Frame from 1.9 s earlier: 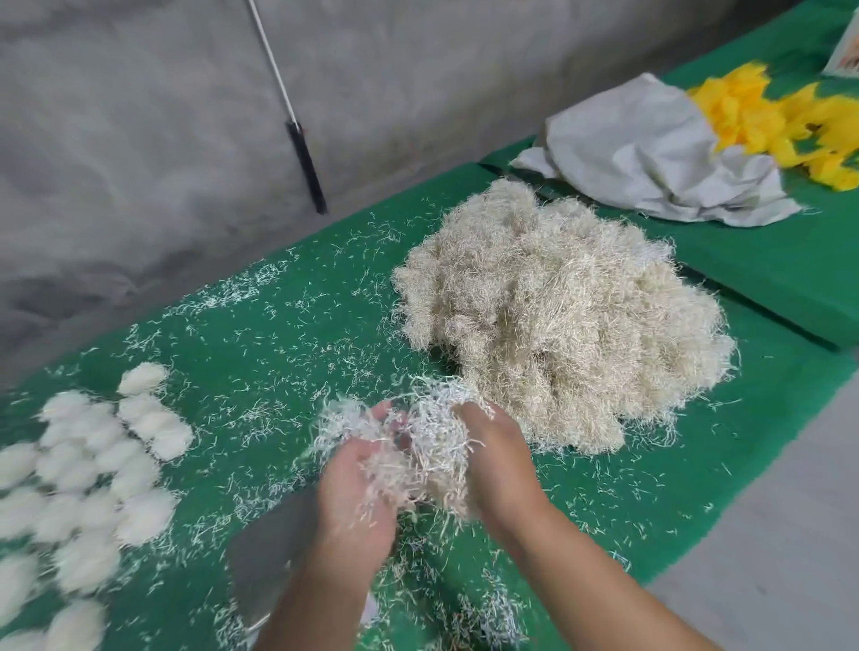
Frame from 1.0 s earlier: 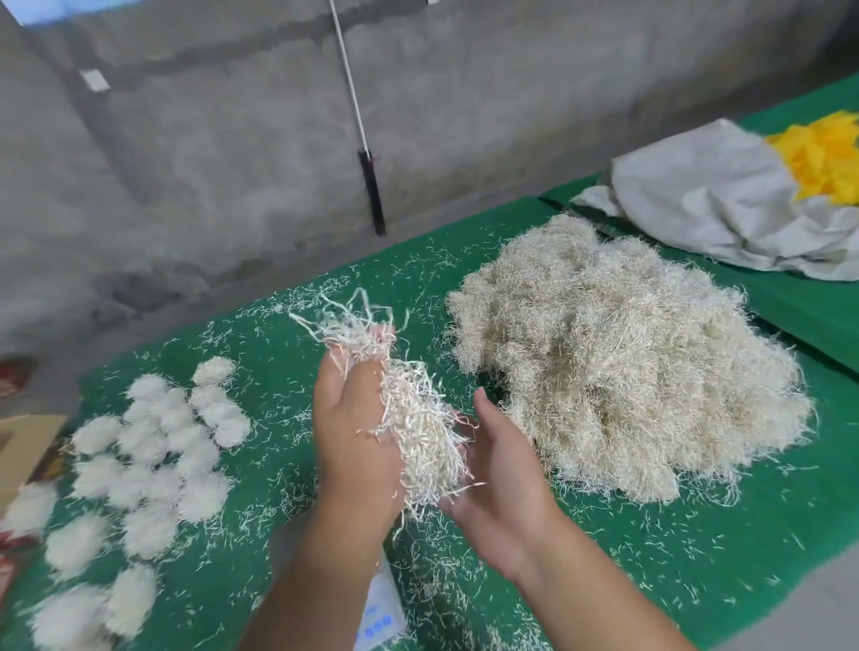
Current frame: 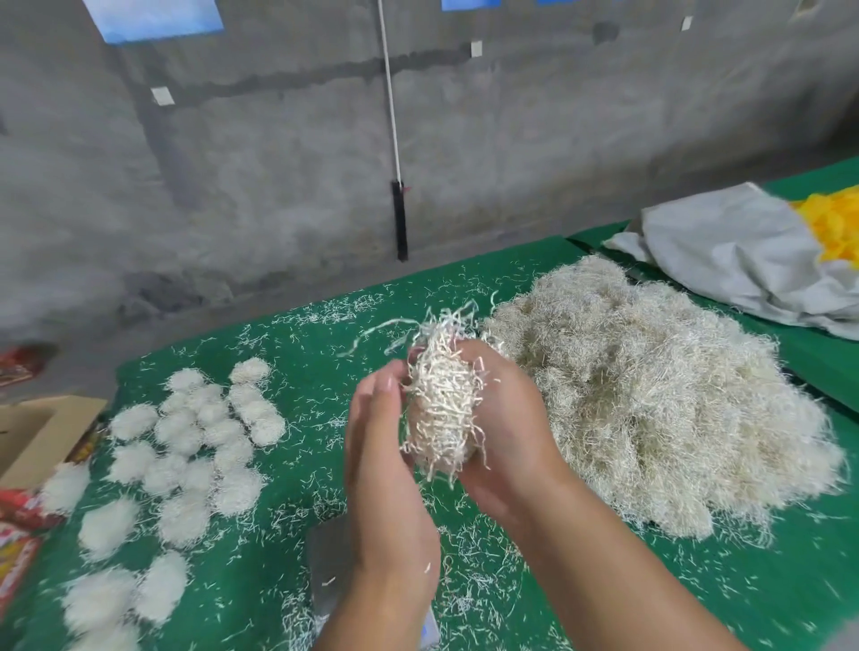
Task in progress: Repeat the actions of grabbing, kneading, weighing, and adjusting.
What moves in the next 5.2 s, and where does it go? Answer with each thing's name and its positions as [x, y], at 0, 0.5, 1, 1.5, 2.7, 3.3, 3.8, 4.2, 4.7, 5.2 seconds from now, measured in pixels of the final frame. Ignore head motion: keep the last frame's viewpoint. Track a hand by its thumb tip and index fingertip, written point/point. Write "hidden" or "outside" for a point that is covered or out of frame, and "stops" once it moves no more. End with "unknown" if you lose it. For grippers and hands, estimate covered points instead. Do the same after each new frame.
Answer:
loose bundle of white shredded strands: [442, 396] [360, 397] [405, 483] [402, 493] [348, 551] [345, 553] [345, 553] [345, 553] [344, 546] [307, 604]
left hand: [392, 371]/[418, 361] [322, 319]/[339, 329] [367, 448]/[391, 386] [413, 492]/[401, 431] outside outside outside outside outside outside/[241, 646]
right hand: [431, 360]/[425, 367] [342, 369]/[318, 350] [398, 397]/[339, 424] [399, 437]/[391, 470] [353, 552]/[377, 519] [423, 560]/[436, 546] [463, 565]/[466, 557] [446, 564]/[449, 556] [350, 582]/[349, 506] outside/[315, 542]

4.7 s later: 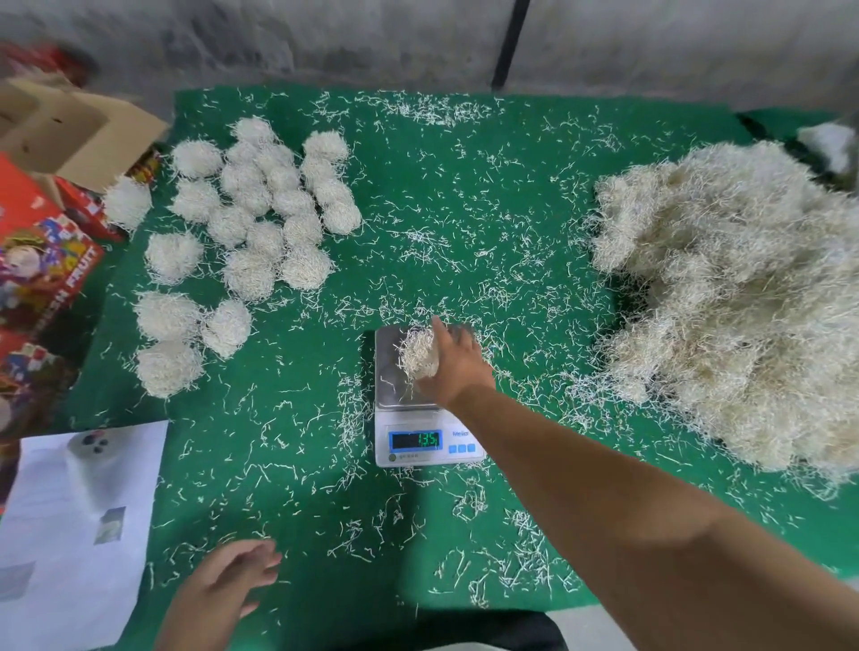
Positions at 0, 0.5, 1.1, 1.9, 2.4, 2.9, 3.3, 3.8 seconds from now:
loose bundle of white shredded strands: [423, 353] [417, 390] [594, 460] [594, 459] [556, 460] [517, 461] [602, 419] [519, 429]
left hand: [270, 555]/[278, 550] [380, 464]/[342, 404] [662, 472]/[583, 456] [625, 448]/[606, 441] unknown
right hand: [420, 386]/[434, 319] [403, 430]/[436, 335] [632, 424]/[636, 445] [660, 410]/[656, 404] unknown

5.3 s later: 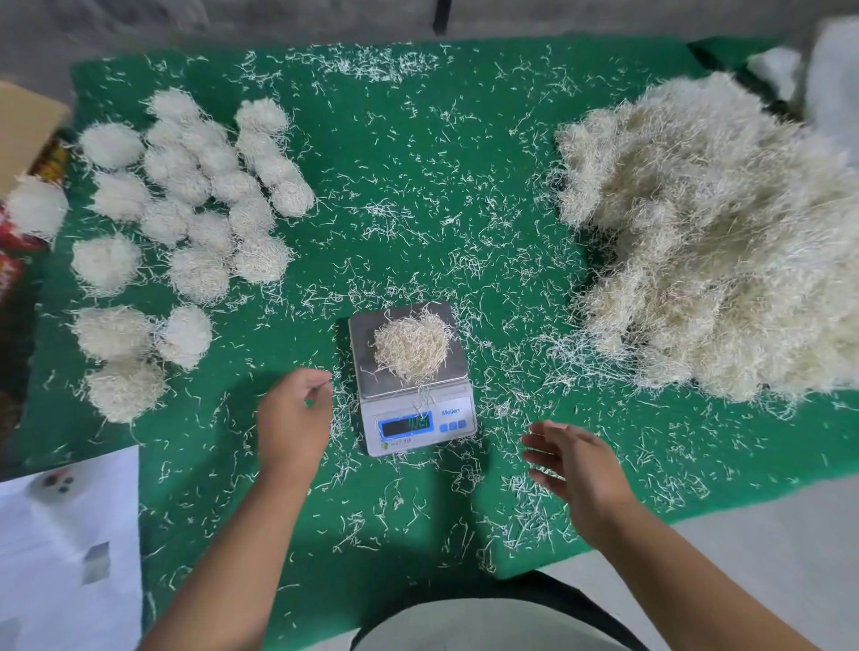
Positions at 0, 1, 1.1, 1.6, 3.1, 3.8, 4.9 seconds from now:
loose bundle of white shredded strands: [412, 346] [427, 356] [436, 374] [481, 426] [403, 342] [403, 342] [492, 443]
left hand: [324, 388]/[330, 376] [401, 375]/[430, 335] [415, 389]/[438, 353] [495, 432]/[476, 396] [358, 391]/[338, 339] [372, 383]/[342, 329] [517, 444]/[500, 412]
right hand: [549, 432]/[533, 434] [589, 451]/[572, 449] [589, 435]/[575, 436] [524, 393]/[535, 418] [594, 452]/[585, 452] [588, 455]/[577, 459] [544, 434]/[548, 456]

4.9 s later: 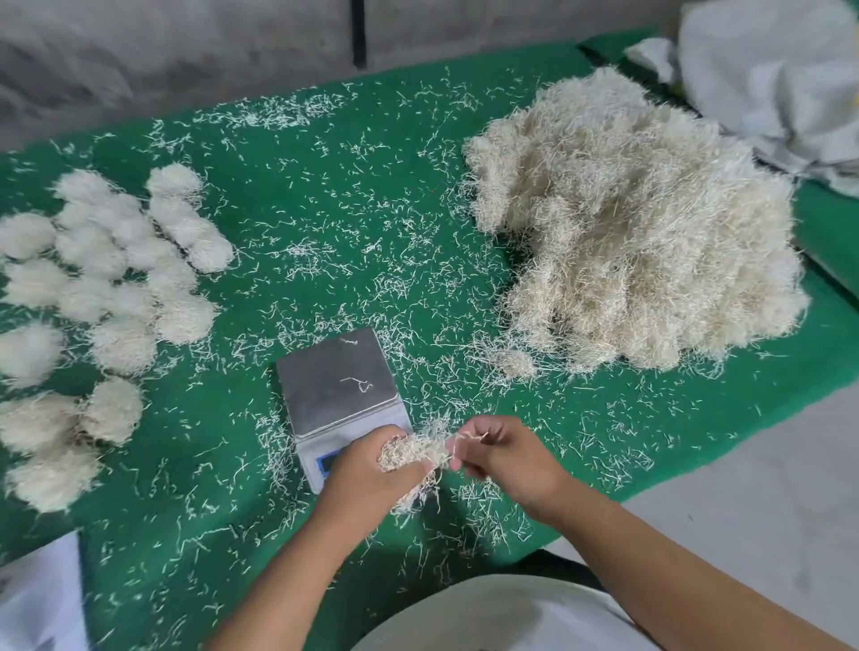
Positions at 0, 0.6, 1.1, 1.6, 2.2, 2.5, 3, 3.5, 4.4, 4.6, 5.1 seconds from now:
loose bundle of white shredded strands: [412, 460] [313, 387] [332, 371] stops
left hand: [426, 457]/[410, 429] [328, 405]/[304, 368] [304, 375]/[293, 352] [292, 384]/[281, 366] [308, 383]/[280, 348] [342, 375]/[316, 337] [404, 486]/[401, 472] [475, 463]/[467, 461] [356, 366]/[350, 370] [312, 359]/[310, 368] [290, 478]/[293, 497]
right hand: [450, 443]/[456, 463] [515, 453]/[512, 458] [535, 479]/[531, 482] [512, 467]/[507, 471] [516, 477]/[513, 483] [528, 485]/[524, 491] [510, 420]/[505, 401] [500, 428]/[491, 407] [474, 389]/[464, 372] [495, 422]/[484, 406] [482, 404]/[471, 397]

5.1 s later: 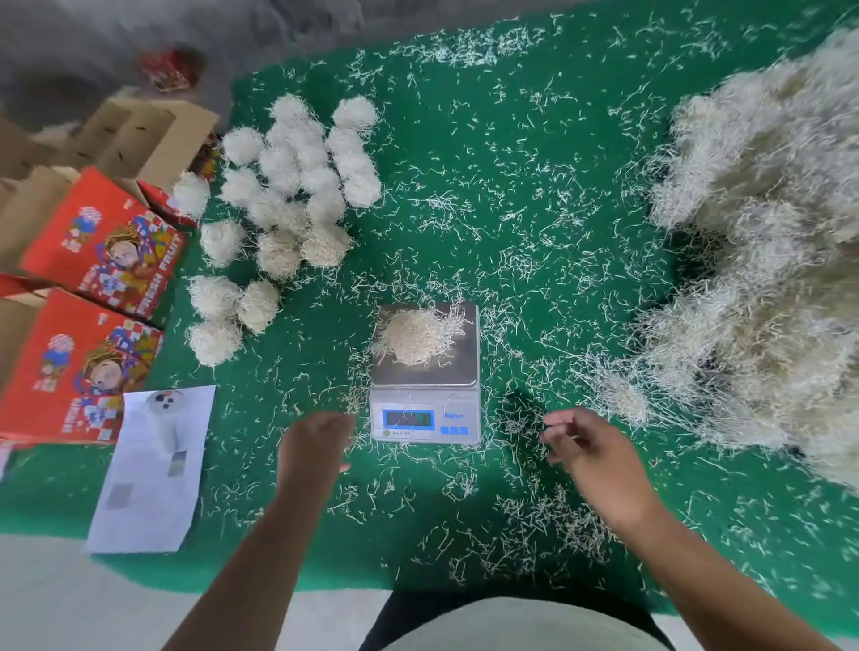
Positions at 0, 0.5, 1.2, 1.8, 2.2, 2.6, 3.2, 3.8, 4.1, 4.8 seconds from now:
loose bundle of white shredded strands: [416, 336] [416, 336] [416, 336] [544, 359] [563, 404] [607, 402] [673, 432] [746, 422] [691, 415] [595, 402]
left hand: [346, 422]/[345, 439] [319, 452]/[323, 460] [439, 329]/[381, 274] [520, 363]/[540, 346] [578, 376]/[561, 358] [590, 427]/[602, 303] [696, 345]/[769, 382] outside/[814, 392] [836, 393]/outside [576, 309]/[588, 366]
right hand: [553, 435]/[543, 423] [521, 439]/[512, 430] [553, 498]/[546, 493] [562, 518]/[559, 506] [624, 367]/[528, 378] [629, 344]/[567, 351] [738, 359]/[726, 300] outside/[677, 327] outside/[689, 301] [658, 441]/[646, 324]

